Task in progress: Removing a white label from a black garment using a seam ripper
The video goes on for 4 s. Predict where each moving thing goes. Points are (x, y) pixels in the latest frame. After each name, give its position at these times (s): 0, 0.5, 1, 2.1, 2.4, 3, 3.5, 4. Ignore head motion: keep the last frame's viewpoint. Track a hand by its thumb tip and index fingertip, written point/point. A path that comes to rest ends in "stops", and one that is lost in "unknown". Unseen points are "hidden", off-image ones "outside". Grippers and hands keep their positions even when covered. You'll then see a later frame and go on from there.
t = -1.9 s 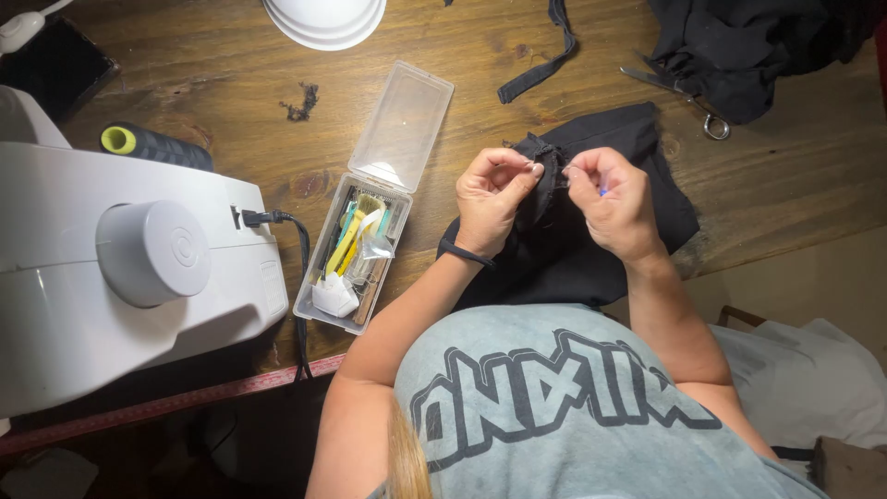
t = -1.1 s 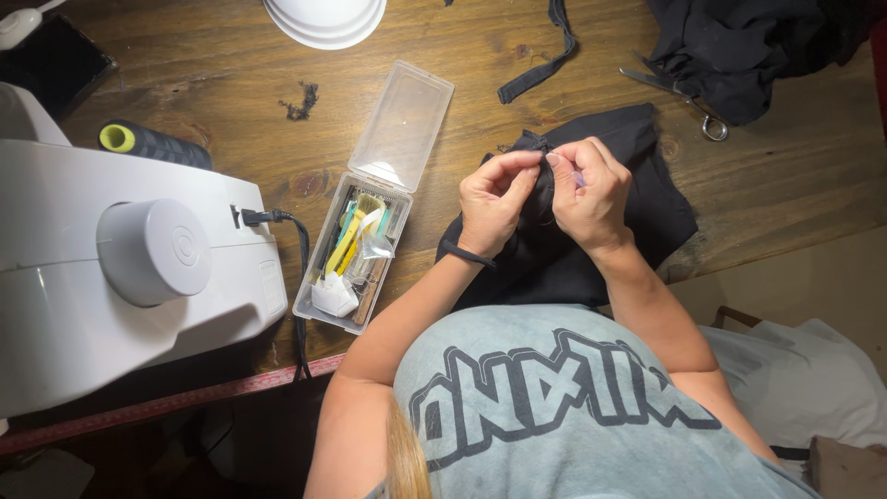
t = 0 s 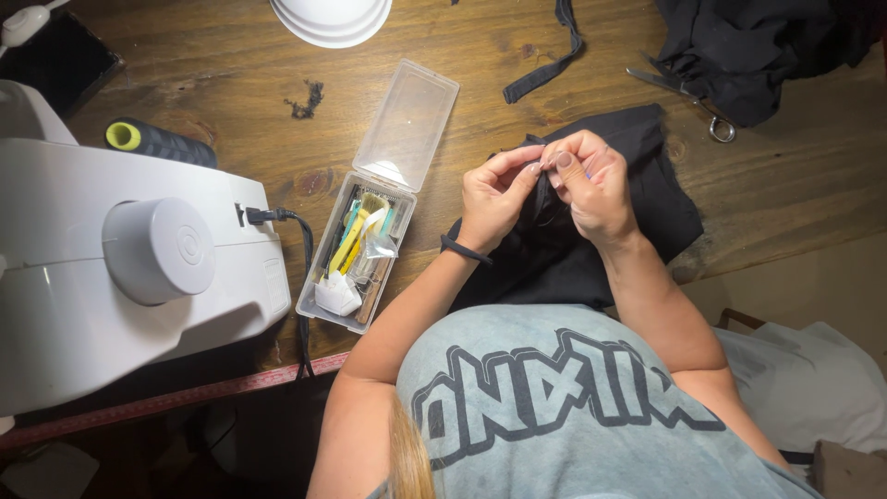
blue seam ripper with clear handle: (588, 175) (589, 195) (590, 191) (574, 196) (574, 196) (573, 203) stops
left hand: (539, 163)/(541, 145) (517, 147)/(515, 125) (560, 180)/(555, 159) (546, 172)/(545, 161) (546, 173)/(544, 163) (548, 174)/(547, 167) (552, 183)/(553, 167) (559, 185)/(560, 170)
right hand: (555, 145)/(550, 163) (555, 172)/(552, 180) (559, 167)/(560, 174) (555, 156)/(559, 167) (555, 156)/(560, 168) (554, 161)/(561, 172) (559, 173)/(574, 177) (562, 164)/(571, 176)

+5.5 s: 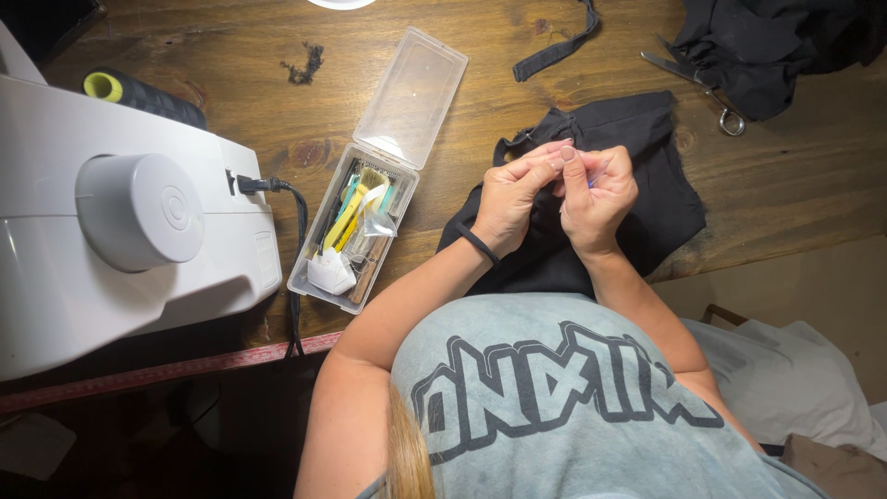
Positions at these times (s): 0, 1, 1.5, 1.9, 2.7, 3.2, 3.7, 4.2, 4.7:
black garment: (565, 215) (570, 214) (572, 215) (570, 215) (592, 207) (585, 213) stops
blue seam ripper with clear handle: (590, 182) (582, 195) (586, 195) (586, 194) (730, 230) (621, 192) (612, 200) (619, 187) (606, 178)
left hand: (565, 161)/(564, 148) (570, 165)/(568, 155) (572, 171)/(568, 160) (568, 168)/(566, 158) (564, 190)/(563, 162) (542, 153)/(545, 152) (559, 164)/(560, 164) stops
right hand: (573, 147)/(576, 160) (572, 147)/(579, 161) (576, 152)/(583, 164) (574, 150)/(582, 167) (690, 189)/(705, 173) (575, 175)/(582, 170) (565, 189)/(574, 174) (582, 169)/(585, 171) (568, 166)/(573, 169)

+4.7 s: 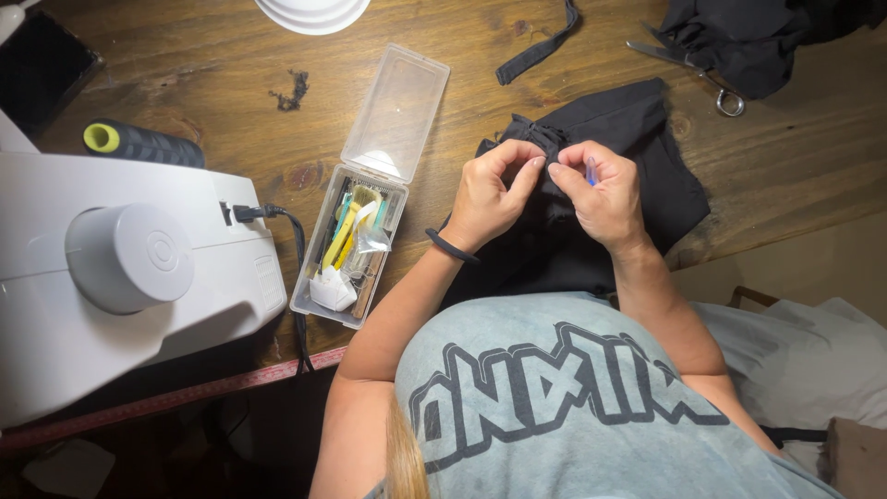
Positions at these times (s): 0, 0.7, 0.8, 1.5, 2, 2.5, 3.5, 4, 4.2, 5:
blue seam ripper with clear handle: (590, 173) (609, 141) (596, 128) (572, 119) (565, 153) (605, 122) (571, 162) (590, 164) (591, 164) (599, 157)
left hand: (539, 159)/(544, 158) (536, 159)/(539, 161) (533, 158)/(538, 164) (534, 158)/(537, 165) (544, 162)/(550, 167) (540, 159)/(548, 164) (540, 158)/(548, 162) (537, 152)/(545, 155) (522, 147)/(534, 154) (549, 167)/(550, 166)
right hand: (552, 165)/(557, 168) (593, 133)/(596, 132) (572, 133)/(599, 105) (552, 123)/(566, 102) (562, 152)/(566, 140) (591, 122)/(607, 109) (573, 157)/(577, 148) (550, 167)/(558, 157) (551, 162)/(559, 155) (570, 145)/(558, 150)

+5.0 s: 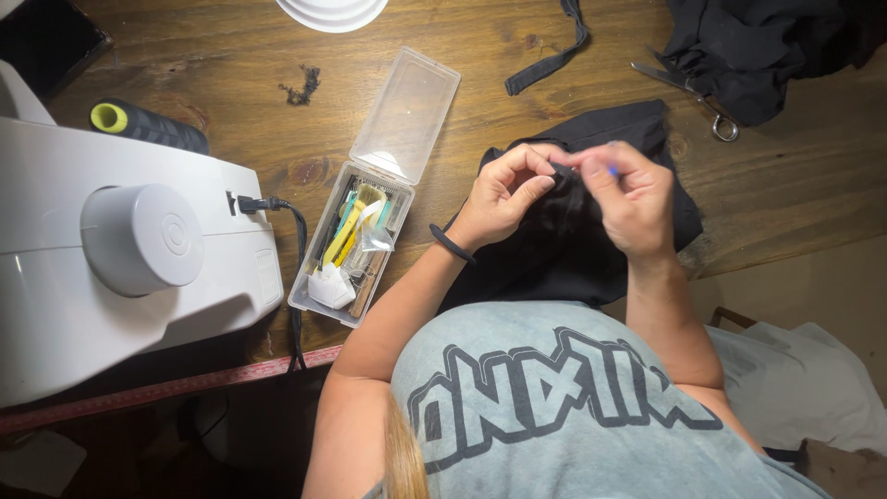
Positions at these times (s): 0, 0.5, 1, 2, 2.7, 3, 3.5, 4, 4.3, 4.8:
blue seam ripper with clear handle: (611, 171) (618, 123) (591, 132) (576, 184) (603, 185) (601, 184) (606, 183) (609, 185) (604, 200) (615, 186)
left hand: (560, 177)/(561, 176) (551, 178)/(558, 184) (555, 181)/(559, 187) (553, 174)/(557, 182) (539, 164)/(545, 167) (551, 179)/(549, 180) (553, 174)/(556, 170) (532, 154)/(534, 158) (528, 157)/(532, 155) (538, 156)/(530, 139)
right hand: (584, 157)/(571, 161) (620, 93)/(604, 115) (585, 101)/(577, 123) (587, 156)/(577, 170) (574, 178)/(574, 174) (560, 175)/(569, 172) (564, 176)/(571, 170) (579, 159)/(579, 165) (544, 193)/(597, 154) (577, 162)/(592, 159)

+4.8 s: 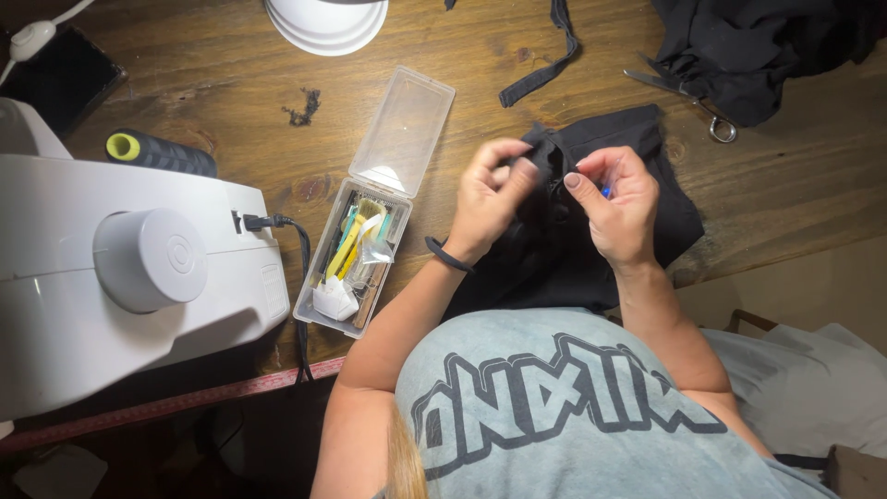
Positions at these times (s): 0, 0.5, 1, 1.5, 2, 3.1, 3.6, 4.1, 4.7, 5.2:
black garment: (571, 222) (564, 217) (576, 227) (600, 221) (598, 207) (581, 216) stops
blue seam ripper with clear handle: (607, 191) (623, 191) (631, 216) (670, 197) hidden hidden (622, 242) (630, 238) (608, 233) (592, 229)
left hand: (530, 165)/(522, 148) (460, 139)/(451, 130) (464, 106)/(468, 66) (597, 171)/(597, 156) (525, 176)/(543, 206) (534, 203)/(530, 192) (526, 199)/(516, 158) (542, 221)/(538, 188) (551, 228)/(538, 182) (551, 219)/(547, 203)
right hand: (568, 169)/(583, 166) (607, 152)/(622, 148) (608, 206)/(619, 184) (607, 199)/(649, 153) (583, 205)/(577, 212) (558, 195)/(559, 196) (581, 225)/(575, 204) (599, 237)/(584, 247) (561, 236)/(556, 233) (550, 214)/(549, 214)

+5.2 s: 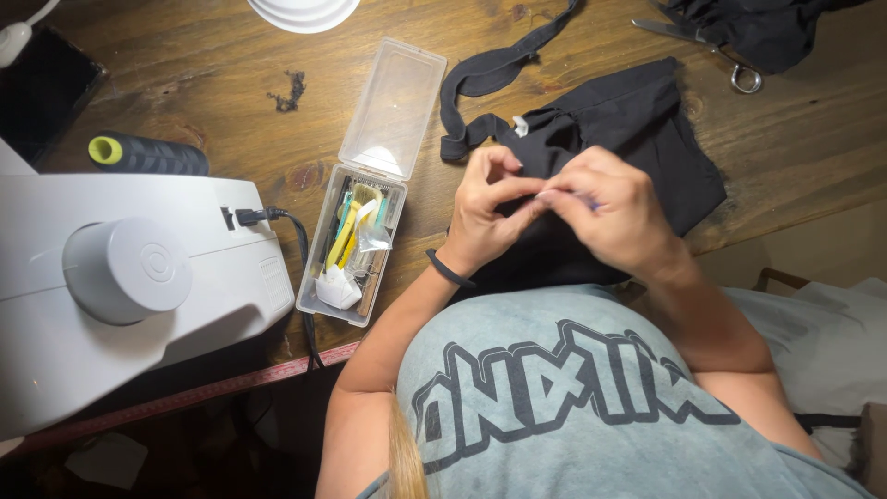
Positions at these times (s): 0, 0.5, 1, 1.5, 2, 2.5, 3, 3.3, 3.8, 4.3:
black garment: (585, 183) (575, 186) (570, 186) (578, 184) (578, 189) (577, 193) (563, 192) (571, 190) (594, 183) (574, 189)
blue seam ripper with clear handle: (593, 204) (727, 202) (584, 193) (578, 191) (539, 198) (620, 136) (566, 182) (576, 210) (591, 252) (595, 124)
left hand: (549, 195)/(544, 179) (501, 167)/(505, 168) (506, 174)/(509, 176) (514, 183)/(514, 183) (511, 183)/(509, 187) (523, 193)/(522, 195) (308, 446)/(312, 434) (386, 334)/(406, 335) (524, 162)/(515, 164) (510, 158)/(489, 146)
right hand: (547, 190)/(546, 190) (823, 177)/(690, 144) (559, 190)/(579, 193) (557, 185)/(575, 194) (526, 191)/(542, 202) (619, 141)/(620, 139) (518, 215)/(538, 150) (563, 228)/(560, 222) (555, 253)/(553, 239) (529, 163)/(560, 103)

